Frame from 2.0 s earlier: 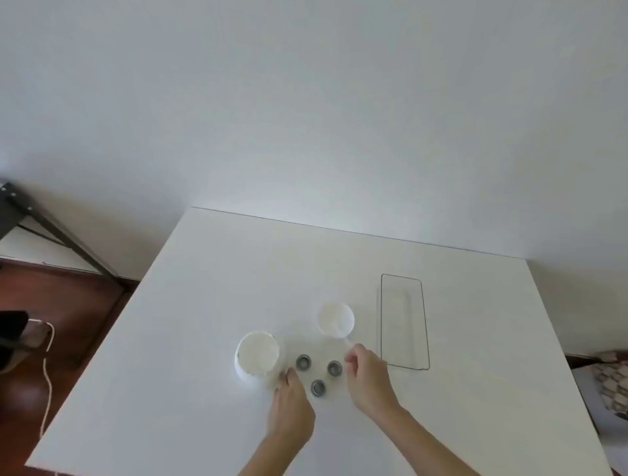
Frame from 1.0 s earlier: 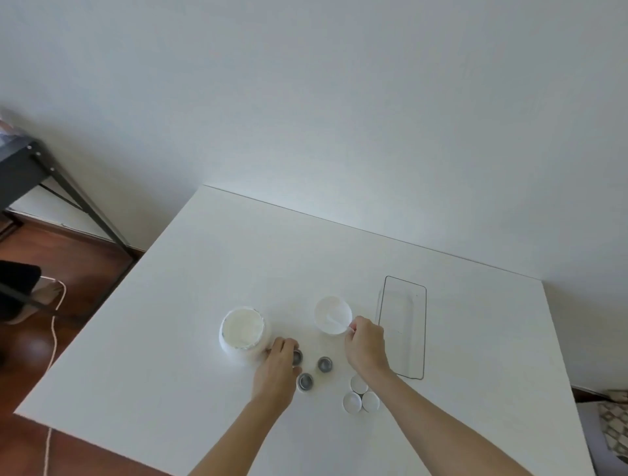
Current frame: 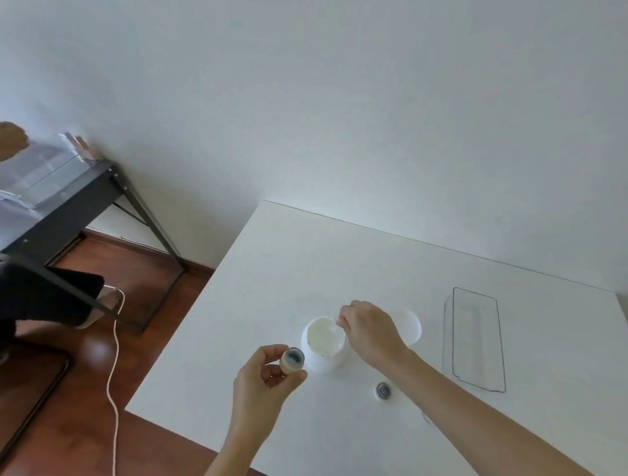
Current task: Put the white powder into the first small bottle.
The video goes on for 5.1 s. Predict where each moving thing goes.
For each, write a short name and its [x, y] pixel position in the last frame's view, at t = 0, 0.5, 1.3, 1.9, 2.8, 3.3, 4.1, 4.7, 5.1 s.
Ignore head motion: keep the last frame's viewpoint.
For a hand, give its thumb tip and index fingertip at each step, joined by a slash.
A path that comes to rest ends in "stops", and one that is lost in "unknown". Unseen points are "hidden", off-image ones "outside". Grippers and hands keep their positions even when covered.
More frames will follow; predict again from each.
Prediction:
small white plastic spoon: [337, 325] [335, 334] [340, 316] [333, 327] [346, 325] [338, 338] [342, 318] [330, 325] [335, 329]
small glass bottle: [292, 360] [285, 347] [313, 330] [317, 326] [300, 324] [292, 335] [312, 329] [311, 324] [309, 323]
left hand: [302, 377]/[290, 356] [293, 364]/[287, 344] [319, 347]/[315, 326] [325, 342]/[316, 322] [308, 340]/[301, 320] [299, 351]/[295, 330] [318, 345]/[313, 323] [318, 338]/[314, 319] [316, 338]/[312, 318]
right hand: [342, 312]/[345, 320] [346, 322]/[350, 335] [360, 313]/[360, 322] [355, 329]/[351, 335] [364, 312]/[364, 321] [348, 328]/[352, 337] [362, 312]/[361, 323] [359, 321]/[348, 328] [367, 325]/[355, 330]

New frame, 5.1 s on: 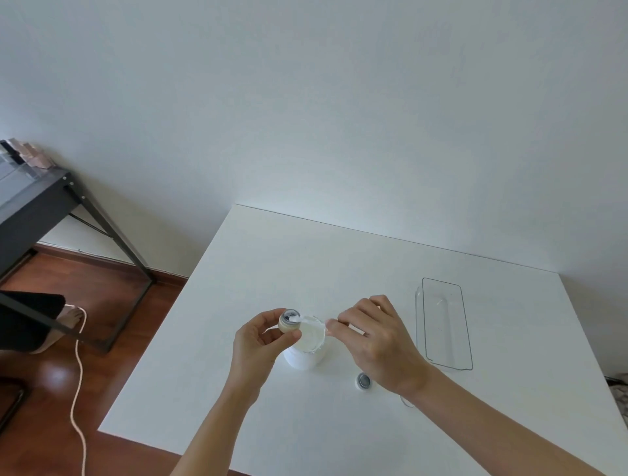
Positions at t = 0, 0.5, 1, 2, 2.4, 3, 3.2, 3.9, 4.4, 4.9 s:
small white plastic spoon: [316, 323] [327, 318] [319, 338] [321, 306] [318, 306] [317, 316] [329, 297] [312, 325] [318, 332] [330, 305]
left hand: [297, 335]/[292, 315] [289, 336]/[286, 314] [279, 339]/[279, 319] [292, 331]/[293, 314] [295, 322]/[299, 307] [290, 323]/[297, 306] [287, 323]/[293, 305] [289, 342]/[285, 319] [283, 338]/[284, 318] [296, 338]/[296, 316]
right hand: [345, 316]/[335, 322] [338, 307]/[338, 315] [332, 327]/[331, 333] [340, 304]/[340, 314] [337, 302]/[339, 311] [351, 319]/[344, 320] [353, 299]/[352, 308] [316, 315]/[317, 319] [333, 320]/[339, 330] [348, 298]/[349, 311]

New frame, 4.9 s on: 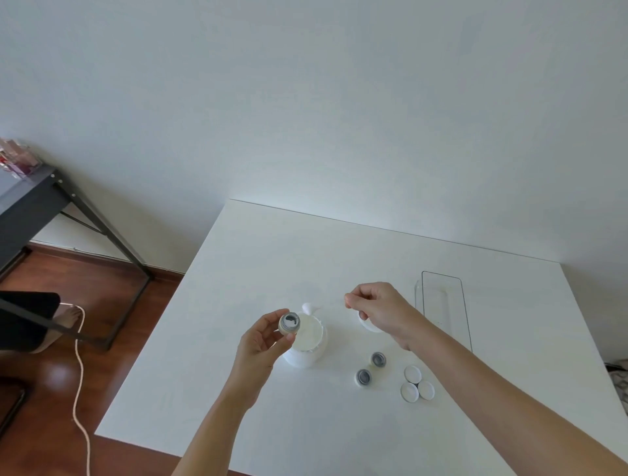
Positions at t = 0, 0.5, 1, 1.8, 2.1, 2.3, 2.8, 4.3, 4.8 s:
small white plastic spoon: [327, 304] [318, 302] [321, 311] [315, 321] [314, 328] [315, 335] [331, 320] [322, 316] [323, 320]
small glass bottle: [289, 323] [297, 318] [296, 314] [279, 322] [275, 323] [273, 324] [278, 326] [292, 318] [284, 323]
left hand: [293, 338]/[292, 315] [301, 330]/[300, 308] [298, 321]/[301, 304] [278, 331]/[280, 309] [271, 334]/[273, 314] [277, 342]/[275, 317] [287, 340]/[281, 325] [288, 326]/[298, 312] [278, 331]/[282, 311]
right hand: [346, 296]/[347, 310] [337, 292]/[340, 302] [358, 305]/[345, 312] [323, 305]/[329, 309] [328, 323]/[324, 325] [322, 320]/[327, 330] [345, 312]/[349, 323] [355, 305]/[348, 314] [337, 303]/[340, 309]

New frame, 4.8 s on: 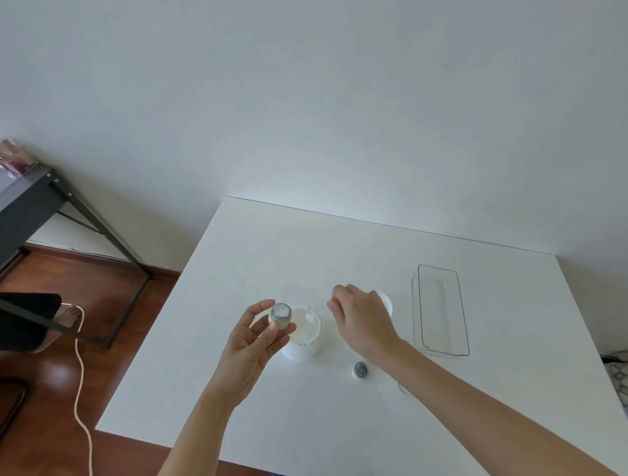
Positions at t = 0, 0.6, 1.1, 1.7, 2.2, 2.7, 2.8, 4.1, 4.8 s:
small white plastic spoon: [320, 313] [316, 323] [323, 301] [316, 297] [324, 304] [331, 295] [330, 296] [332, 299] [362, 288]
small glass bottle: [281, 316] [271, 319] [291, 317] [296, 312] [294, 309] [299, 311] [299, 311] [298, 309] [311, 320]
left hand: [275, 324]/[278, 305] [273, 330]/[275, 314] [295, 330]/[296, 310] [295, 319]/[302, 306] [289, 316]/[301, 303] [296, 324]/[300, 300] [297, 323]/[300, 299] [290, 316]/[301, 298] [316, 338]/[309, 314]
right hand: [333, 295]/[336, 302] [332, 310]/[341, 320] [342, 295]/[346, 308] [338, 289]/[340, 299] [360, 290]/[355, 302] [353, 285]/[360, 302] [353, 286]/[359, 303] [355, 287]/[360, 302] [381, 296]/[386, 309]

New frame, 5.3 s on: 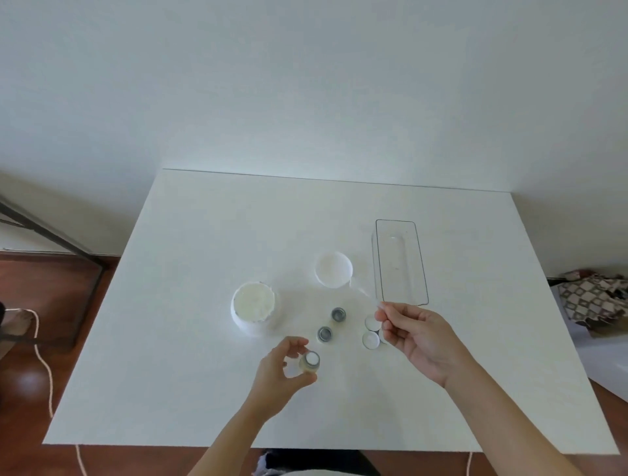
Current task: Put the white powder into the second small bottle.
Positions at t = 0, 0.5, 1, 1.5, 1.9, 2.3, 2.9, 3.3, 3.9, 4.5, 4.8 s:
small white plastic spoon: [365, 295] [366, 313] [371, 312] [365, 303] [292, 281] [283, 286] [270, 292] [262, 277] [268, 275] [255, 292] [255, 289]
small glass bottle: [325, 335] [325, 335] [325, 335] [323, 329] [268, 346] [217, 346] [217, 331] [240, 303] [240, 299] stops
left hand: [316, 378]/[308, 347] [319, 369]/[314, 340] [316, 346]/[322, 326] [323, 344]/[324, 325] [276, 361]/[270, 339] [229, 359]/[223, 337] [228, 343]/[220, 324] [251, 316]/[241, 298] [252, 312]/[241, 291] [254, 308]/[248, 291] [250, 304]/[243, 288]
right hand: [384, 311]/[374, 309] [381, 328]/[377, 332] [384, 328]/[384, 336] [380, 318]/[375, 323] [310, 279]/[312, 287] [272, 283]/[267, 291] [287, 273]/[293, 290] [281, 263]/[282, 282] [289, 251]/[297, 269] [276, 278]/[281, 288] [287, 277]/[283, 286]

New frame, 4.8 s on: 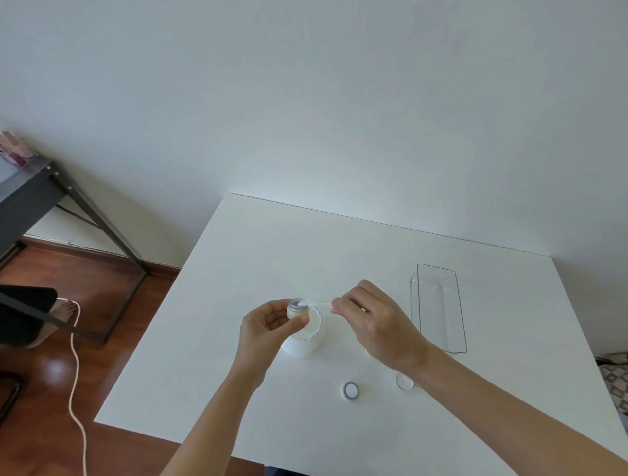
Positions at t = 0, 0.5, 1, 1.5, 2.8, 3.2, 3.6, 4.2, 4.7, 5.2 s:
small white plastic spoon: [318, 304] [317, 304] [318, 312] [319, 319] [327, 286] [318, 289] [318, 296] [329, 289] [313, 313] [312, 322]
small glass bottle: [297, 310] [277, 312] [263, 326] [270, 326] [298, 308] [301, 306] [301, 303] [286, 304] [266, 317] [268, 319]
left hand: [306, 319]/[301, 304] [286, 321]/[279, 306] [271, 337]/[266, 319] [276, 339]/[270, 321] [304, 320]/[299, 301] [309, 313]/[307, 298] [308, 311]/[307, 298] [293, 317]/[287, 301] [266, 325]/[267, 310] [274, 332]/[271, 312]
right hand: [348, 298]/[341, 306] [335, 293]/[337, 301] [332, 306]/[317, 317] [334, 302]/[345, 311] [349, 272]/[350, 287] [339, 279]/[341, 290] [339, 291]/[341, 297] [352, 280]/[347, 290] [320, 304]/[323, 310] [317, 312]/[330, 315]

